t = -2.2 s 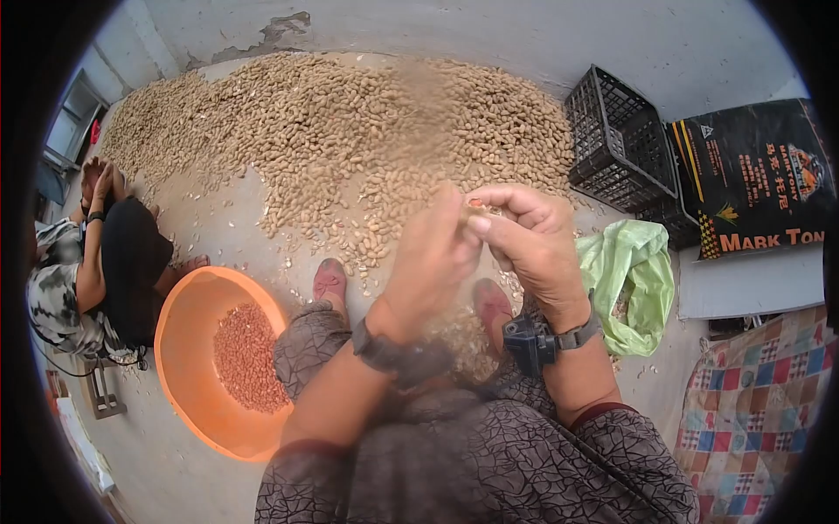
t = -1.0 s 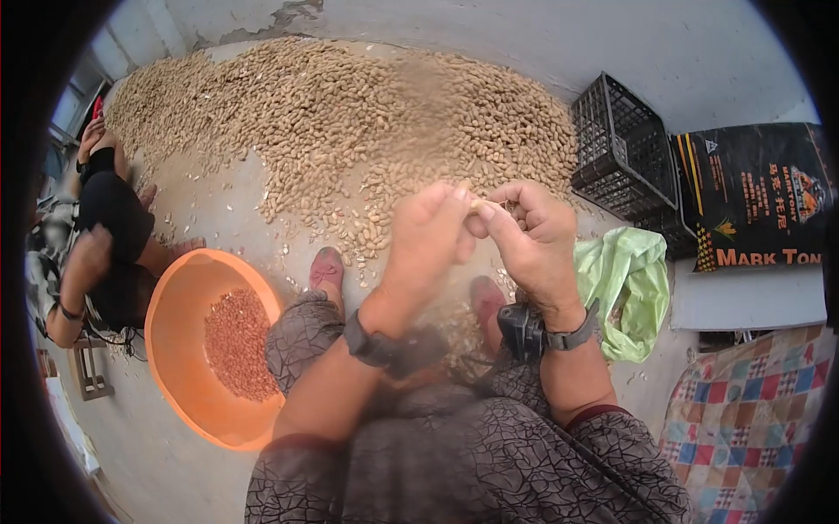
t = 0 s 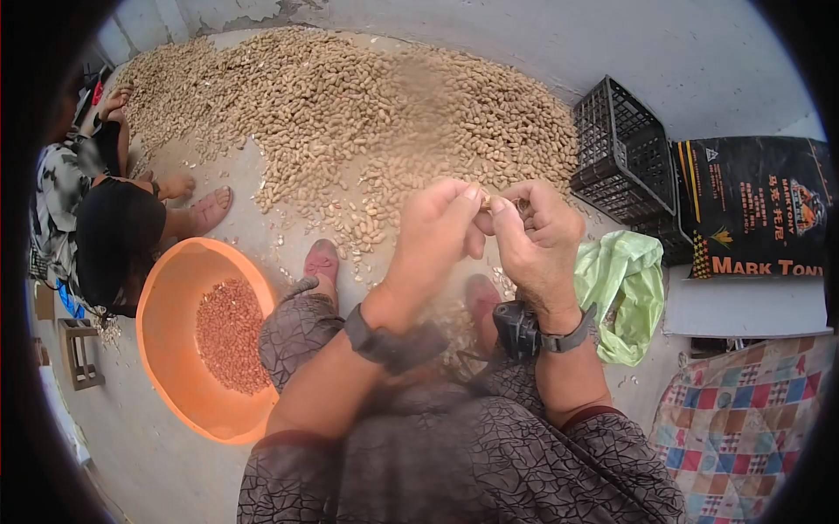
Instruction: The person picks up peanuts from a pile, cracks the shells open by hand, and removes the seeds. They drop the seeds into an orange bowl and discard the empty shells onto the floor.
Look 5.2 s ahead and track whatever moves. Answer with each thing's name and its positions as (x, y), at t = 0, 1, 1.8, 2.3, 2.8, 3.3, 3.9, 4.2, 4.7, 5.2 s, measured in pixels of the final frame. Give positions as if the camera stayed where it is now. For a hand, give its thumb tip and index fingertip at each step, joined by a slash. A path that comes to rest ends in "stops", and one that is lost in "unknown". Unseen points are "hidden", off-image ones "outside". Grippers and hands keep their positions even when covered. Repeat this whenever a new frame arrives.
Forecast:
peanut pod: (485, 200) (492, 208) (504, 214) (507, 216) (506, 212) (517, 201) (503, 195) (508, 194) (487, 187) (480, 190)
handful of unshelled peanuts: (523, 207) (527, 211) (540, 212) (545, 212) hidden hidden hidden hidden hidden hidden
left hand: (476, 190)/(493, 204) (487, 202)/(500, 205) (494, 214)/(501, 218) (498, 214)/(503, 216) (489, 202)/(495, 204) (458, 180)/(474, 190) (496, 209)/(503, 184) (502, 208)/(511, 176) (475, 195)/(485, 188) (467, 183)/(487, 188)
right hand: (498, 204)/(505, 208) (507, 206)/(514, 205) (522, 207)/(522, 212) (521, 209)/(523, 211) (525, 206)/(525, 208) (537, 196)/(531, 199) (521, 205)/(520, 185) (517, 208)/(519, 190) (499, 223)/(497, 218) (502, 231)/(494, 205)

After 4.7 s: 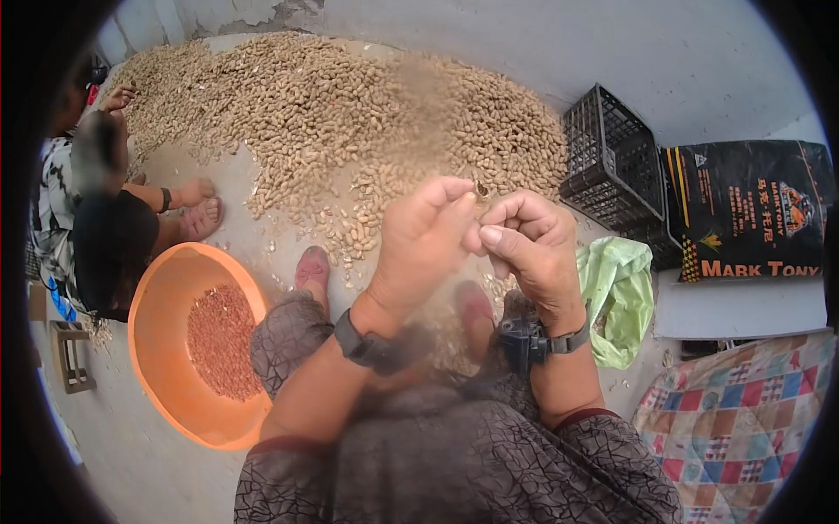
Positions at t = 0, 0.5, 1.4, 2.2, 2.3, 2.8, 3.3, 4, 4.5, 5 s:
peanut pod: (480, 195) (473, 198) (504, 216) (480, 194) (487, 193) (474, 200) (460, 199) (506, 217) (482, 223) (479, 223)
left hand: (468, 203)/(477, 196) (460, 191)/(479, 196) (502, 227)/(510, 253) (468, 192)/(490, 189) (478, 196)/(494, 188) (468, 202)/(492, 213) (447, 192)/(471, 210) (466, 207)/(472, 222) (476, 225)/(485, 231) (474, 233)/(491, 230)
right hand: (490, 230)/(489, 225) (493, 237)/(486, 212) (486, 221)/(478, 229) (490, 199)/(479, 213) (496, 199)/(485, 212) (483, 200)/(474, 217) (468, 205)/(462, 217) (515, 199)/(512, 212) (489, 213)/(488, 221) (483, 216)/(485, 229)

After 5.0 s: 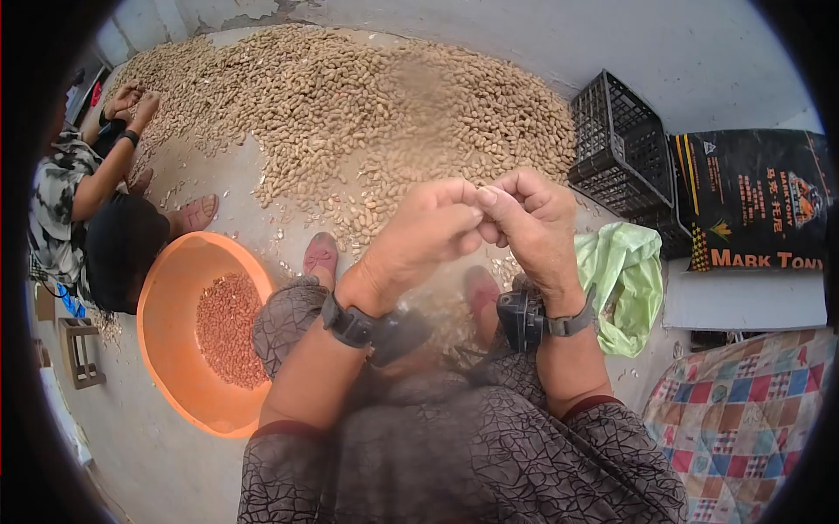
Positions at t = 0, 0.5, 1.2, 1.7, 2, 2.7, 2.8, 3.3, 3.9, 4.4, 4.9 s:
peanut pod: (481, 199) (490, 221) hidden hidden hidden hidden hidden hidden hidden hidden hidden
peanut pod: hidden hidden hidden (473, 191) (479, 200) hidden hidden hidden hidden (360, 283) (407, 239)
left hand: (477, 209)/(494, 206) (451, 177)/(462, 203) (490, 204)/(493, 212) (452, 178)/(465, 187) (468, 189)/(479, 195) (487, 288)/(517, 279) (469, 288)/(507, 298) (398, 262)/(435, 249) (347, 284)/(382, 273) (354, 297)/(388, 301) (389, 232)/(407, 222)
right hand: (485, 192)/(487, 205) (499, 193)/(503, 229) (500, 166)/(473, 198) (487, 194)/(481, 188) (494, 199)/(492, 203) (485, 315)/(461, 262) (474, 321)/(450, 262) (394, 277)/(386, 245) (339, 288)/(329, 247) (355, 283)/(346, 288) (417, 230)/(412, 237)

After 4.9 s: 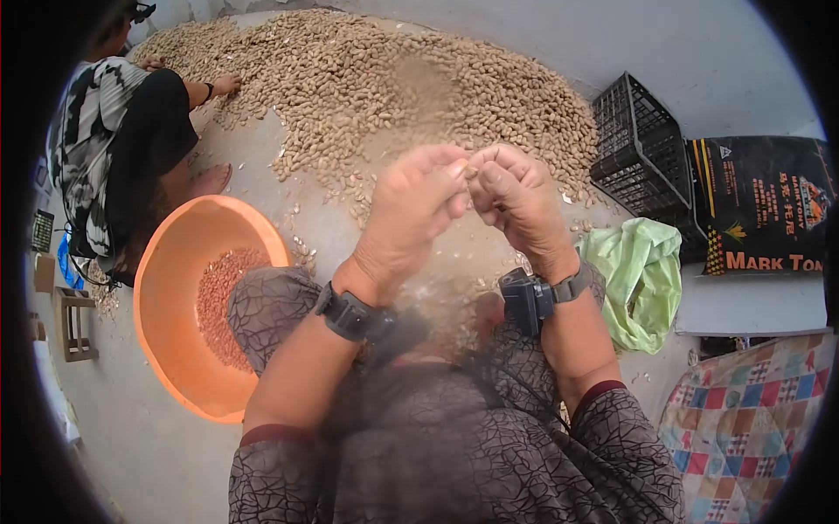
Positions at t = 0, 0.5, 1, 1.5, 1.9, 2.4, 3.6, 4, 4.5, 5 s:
peanut pod: (469, 172) (455, 157) (432, 155) (433, 165) (437, 173) (422, 163) (503, 170) (501, 173) (507, 177) (489, 176)
left hand: (454, 158)/(470, 155) (439, 145)/(458, 191) (420, 143)/(433, 192) (425, 167)/(437, 206) (425, 167)/(454, 188) (413, 162)/(429, 154) (493, 158)/(503, 176) (484, 164)/(490, 184) (500, 153)/(495, 185) (486, 159)/(482, 183)
right hand: (483, 161)/(472, 175) (461, 154)/(466, 176) (438, 157)/(438, 177) (443, 161)/(438, 185) (446, 162)/(444, 184) (444, 174)/(442, 191) (487, 188)/(496, 180) (486, 190)/(495, 173) (490, 186)/(512, 191) (482, 187)/(499, 192)

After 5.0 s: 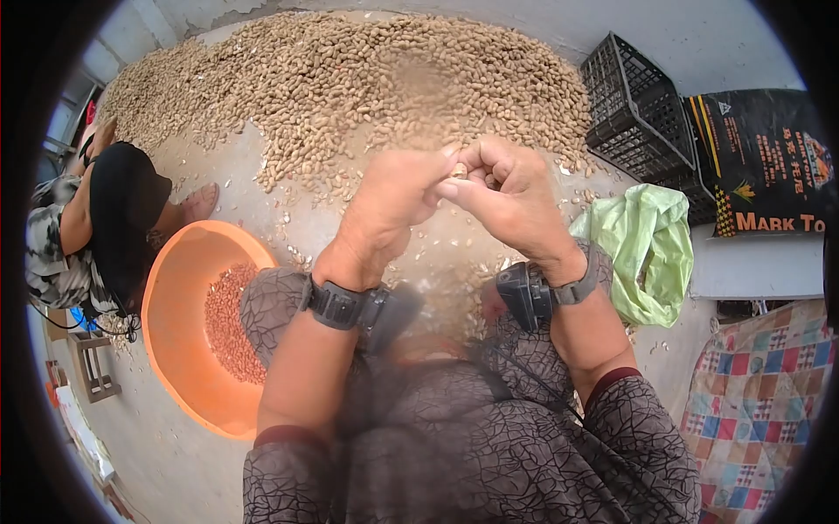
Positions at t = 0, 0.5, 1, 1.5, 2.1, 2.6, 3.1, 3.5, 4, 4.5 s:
peanut pod: (458, 170) (457, 159) (460, 153) (456, 154) (467, 155) (486, 153) (500, 157) (486, 151) (482, 158) (460, 145)
left hand: (451, 152)/(450, 181) (440, 141)/(450, 165) (446, 140)/(459, 165) (440, 149)/(452, 155) (463, 154)/(490, 149) (485, 143)/(508, 161) (513, 160)/(516, 174) (473, 146)/(503, 168) (465, 148)/(494, 169) (448, 138)/(475, 147)
right hand: (450, 184)/(472, 187) (458, 169)/(456, 168) (465, 160)/(460, 160) (464, 159)/(457, 151) (465, 167)/(451, 151) (480, 161)/(458, 153) (485, 159)/(479, 161) (470, 155)/(474, 150) (466, 172)/(456, 155) (470, 154)/(458, 158)

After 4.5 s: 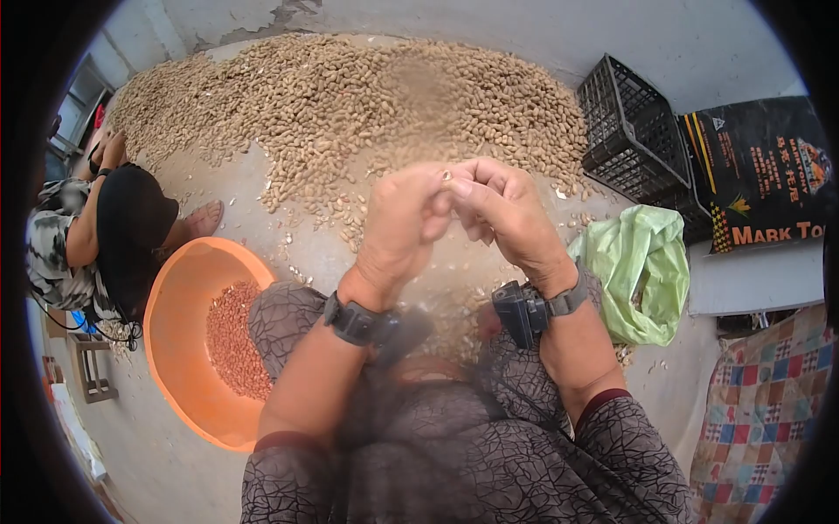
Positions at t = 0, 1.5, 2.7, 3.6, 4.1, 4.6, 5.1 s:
peanut pod: (447, 177) (455, 185) (451, 182) (464, 191) (456, 193) (456, 195) hidden
left hand: (436, 170)/(462, 178) (444, 180)/(464, 180) (444, 178)/(454, 202) (450, 184)/(454, 204) (444, 183)/(460, 200) (424, 184)/(444, 200) (470, 213)/(476, 216)
right hand: (455, 185)/(446, 188) (465, 194)/(458, 203) (457, 181)/(459, 194) (472, 180)/(466, 184) (461, 180)/(458, 192) (465, 180)/(458, 193) (478, 160)/(451, 212)

